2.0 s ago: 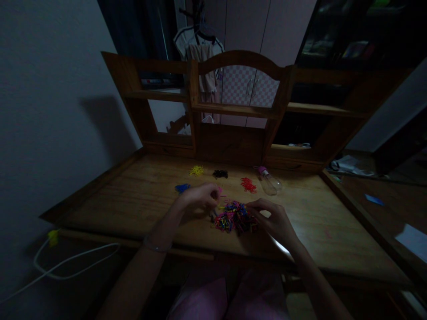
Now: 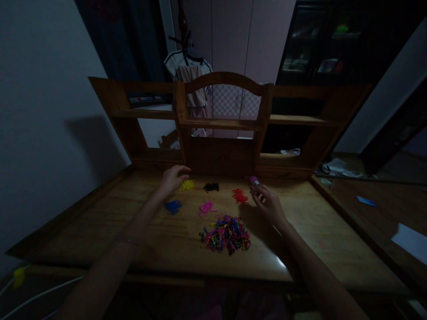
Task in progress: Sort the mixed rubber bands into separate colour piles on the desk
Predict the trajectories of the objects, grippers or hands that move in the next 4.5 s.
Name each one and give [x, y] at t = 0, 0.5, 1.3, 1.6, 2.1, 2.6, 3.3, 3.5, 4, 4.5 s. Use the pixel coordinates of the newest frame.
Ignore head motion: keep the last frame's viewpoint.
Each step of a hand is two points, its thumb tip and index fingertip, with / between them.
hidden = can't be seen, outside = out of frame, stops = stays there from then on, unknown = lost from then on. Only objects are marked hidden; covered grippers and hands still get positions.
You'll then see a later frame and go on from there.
yellow rubber band: hidden hidden hidden hidden hidden hidden hidden [210, 231] [213, 229] [220, 222]
left hand: [190, 177]/[192, 172] [203, 249]/[206, 242] [204, 243]/[204, 243] [207, 241]/[215, 232] [209, 239]/[214, 238] [211, 240]/[212, 240] [210, 234]/[209, 234] [209, 233]/[209, 234] [212, 230]/[213, 230] [220, 222]/[217, 221]
right hand: [255, 194]/[251, 195] [253, 197]/[249, 197] [250, 198]/[248, 200] [250, 199]/[247, 200] [249, 199]/[247, 201] [250, 200]/[247, 202] [249, 201]/[247, 204] [249, 201]/[247, 203] [242, 204]/[240, 204] [227, 222]/[223, 220]

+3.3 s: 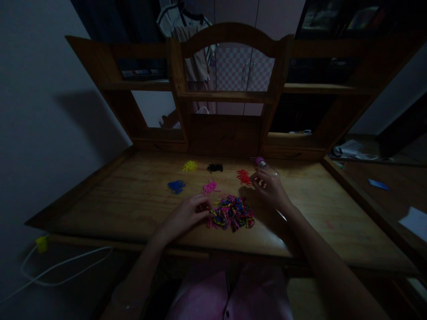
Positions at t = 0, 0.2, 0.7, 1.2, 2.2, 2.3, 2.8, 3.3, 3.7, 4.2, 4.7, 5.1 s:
yellow rubber band: hidden [213, 210] [216, 208] [223, 201] [186, 162] [187, 161] hidden hidden hidden hidden hidden hidden
black rubber band: hidden hidden hidden [226, 202] [236, 183] [236, 184] [233, 184] [240, 180] hidden hidden hidden hidden
left hand: [213, 213]/[212, 213] [213, 212]/[212, 213] [216, 209]/[216, 209] [223, 201]/[221, 201] [187, 162]/[187, 161] [187, 162]/[188, 161] [211, 166]/[212, 165] [222, 171]/[224, 169] [220, 168]/[222, 169] [217, 221]/[221, 212] [217, 223]/[219, 224] [217, 221]/[222, 222]
right hand: [254, 181]/[252, 184] [254, 181]/[252, 184] [247, 184]/[244, 185] [231, 202]/[227, 200] [240, 184]/[238, 185] [241, 184]/[238, 185] [239, 185]/[235, 184] [242, 181]/[242, 181] [246, 179]/[244, 183] [249, 201]/[248, 201] [250, 188]/[249, 190] [251, 186]/[249, 188]

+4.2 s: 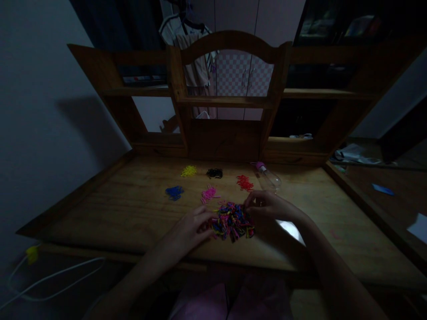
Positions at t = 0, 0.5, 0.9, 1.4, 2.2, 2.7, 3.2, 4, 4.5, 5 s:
yellow rubber band: hidden hidden hidden hidden hidden hidden [213, 222] [207, 216] [205, 207] [193, 171]
left hand: [216, 230]/[220, 220] [215, 233]/[217, 234] [216, 230]/[221, 232] [211, 232]/[217, 233] [212, 220]/[214, 218] [209, 223]/[212, 223] [214, 223]/[213, 225] [209, 214]/[207, 212] [206, 207]/[204, 201] [191, 172]/[188, 169]
right hand: [250, 209]/[248, 209] [251, 195]/[250, 197] stops

